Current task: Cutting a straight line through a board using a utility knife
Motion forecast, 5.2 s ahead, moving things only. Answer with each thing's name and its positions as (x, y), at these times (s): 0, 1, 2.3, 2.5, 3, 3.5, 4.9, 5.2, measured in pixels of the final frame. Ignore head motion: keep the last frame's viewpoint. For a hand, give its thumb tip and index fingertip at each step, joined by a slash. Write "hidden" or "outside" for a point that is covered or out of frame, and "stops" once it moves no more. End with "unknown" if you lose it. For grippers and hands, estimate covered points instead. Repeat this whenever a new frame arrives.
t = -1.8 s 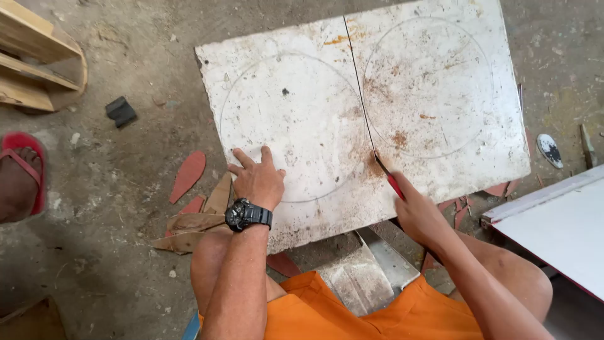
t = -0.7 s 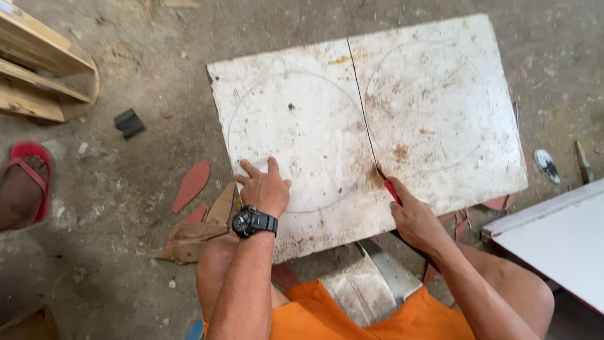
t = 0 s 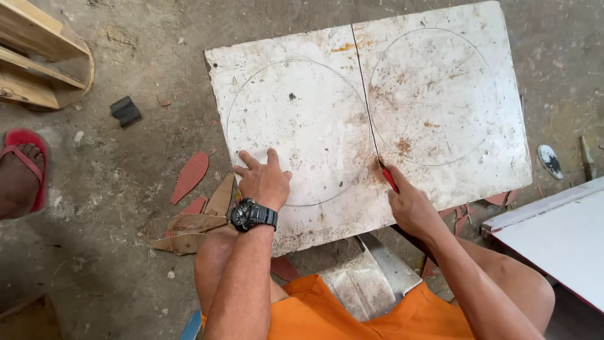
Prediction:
red-handled hand saw: (387, 174) (421, 227) (386, 174) (412, 218) (382, 172) (404, 204) (422, 237) (381, 169)
right hand: (388, 194)/(381, 167) (436, 264)/(431, 231) (388, 196)/(382, 168) (423, 251)/(419, 219) (384, 187)/(381, 162) (414, 231)/(407, 208) (439, 278)/(437, 244) (378, 186)/(374, 161)

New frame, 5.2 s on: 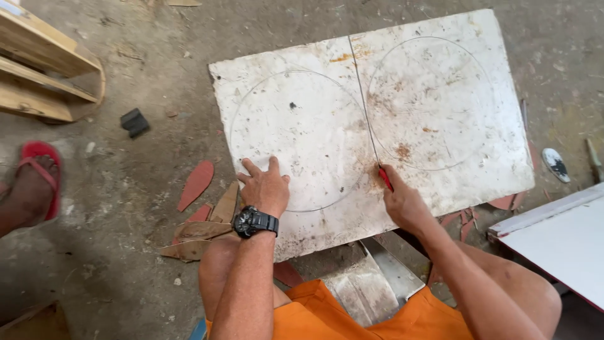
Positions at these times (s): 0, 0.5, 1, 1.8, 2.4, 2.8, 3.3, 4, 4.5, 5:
red-handled hand saw: (384, 176) (423, 239) (386, 181) (394, 187) (383, 178) (418, 231) (385, 181) (383, 181) (410, 221) (396, 200)
right hand: (381, 192)/(377, 168) (437, 279)/(433, 241) (385, 201)/(380, 173) (401, 212)/(395, 188) (379, 194)/(375, 167) (430, 269)/(426, 233) (384, 198)/(381, 171) (378, 199)/(374, 172) (414, 255)/(410, 220) (401, 227)/(396, 196)

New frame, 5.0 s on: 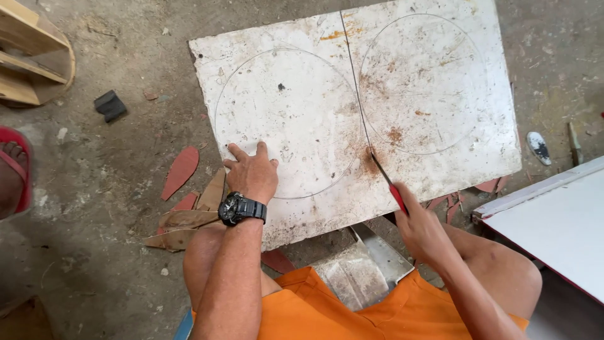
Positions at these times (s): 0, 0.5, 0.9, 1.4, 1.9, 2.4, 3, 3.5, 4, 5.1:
red-handled hand saw: (391, 185) (377, 166) (407, 211) (376, 165) (401, 204) (395, 195) (375, 169) (394, 198) (389, 185) (406, 213)
right hand: (396, 212)/(391, 181) (374, 182)/(370, 156) (416, 248)/(411, 211) (375, 182)/(371, 155) (409, 232)/(402, 208) (403, 222)/(397, 199) (379, 185)/(374, 156) (400, 223)/(396, 196) (391, 210)/(387, 178) (412, 246)/(406, 209)

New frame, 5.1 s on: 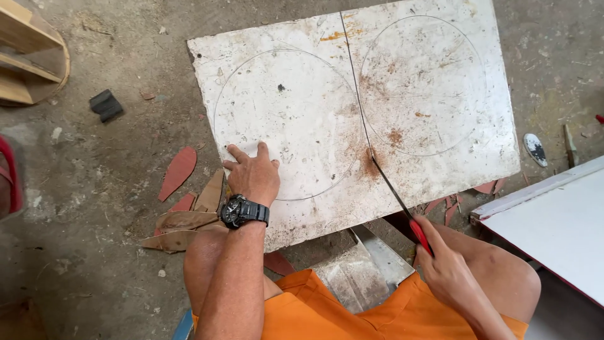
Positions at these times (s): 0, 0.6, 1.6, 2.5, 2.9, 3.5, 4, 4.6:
red-handled hand saw: (408, 213) (398, 201) (416, 222) (404, 209) (379, 174) (378, 170) (410, 218) (401, 208)
right hand: (414, 247)/(407, 210) (407, 230)/(402, 200) (431, 260)/(428, 228) (412, 242)/(408, 209) (380, 192)/(376, 164) (378, 187)/(372, 160) (420, 253)/(416, 217) (411, 240)/(406, 211)

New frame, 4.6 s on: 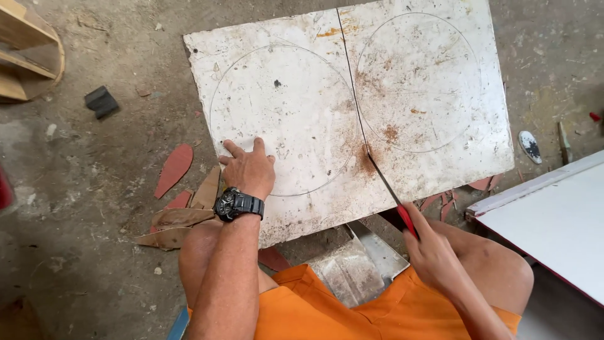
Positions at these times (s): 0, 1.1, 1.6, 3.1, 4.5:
red-handled hand saw: (397, 201) (380, 177) (400, 209) (380, 172) (372, 165)
right hand: (408, 232)/(403, 204) (385, 199)/(379, 172) (413, 245)/(408, 214) (381, 200)/(374, 167) (372, 179)/(369, 153)

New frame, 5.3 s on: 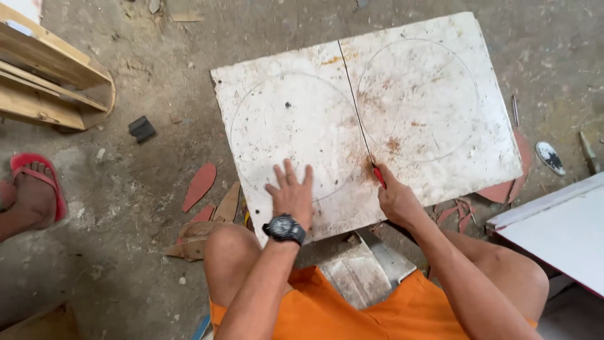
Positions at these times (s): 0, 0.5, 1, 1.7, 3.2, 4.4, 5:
red-handled hand saw: (377, 173) (410, 218) (378, 166) (377, 168) (377, 172) (381, 173) (381, 174)
left hand: (311, 209)/(306, 168) (327, 244)/(330, 183) (320, 222)/(341, 185) (276, 171)/(231, 164) (290, 187)/(231, 180) (294, 196)/(239, 180) (290, 194)/(239, 179)
right hand: (377, 188)/(375, 164) (422, 253)/(415, 219) (375, 179)/(370, 157) (373, 183)/(369, 160) (377, 184)/(374, 163) (383, 186)/(379, 162) (379, 188)/(376, 164)

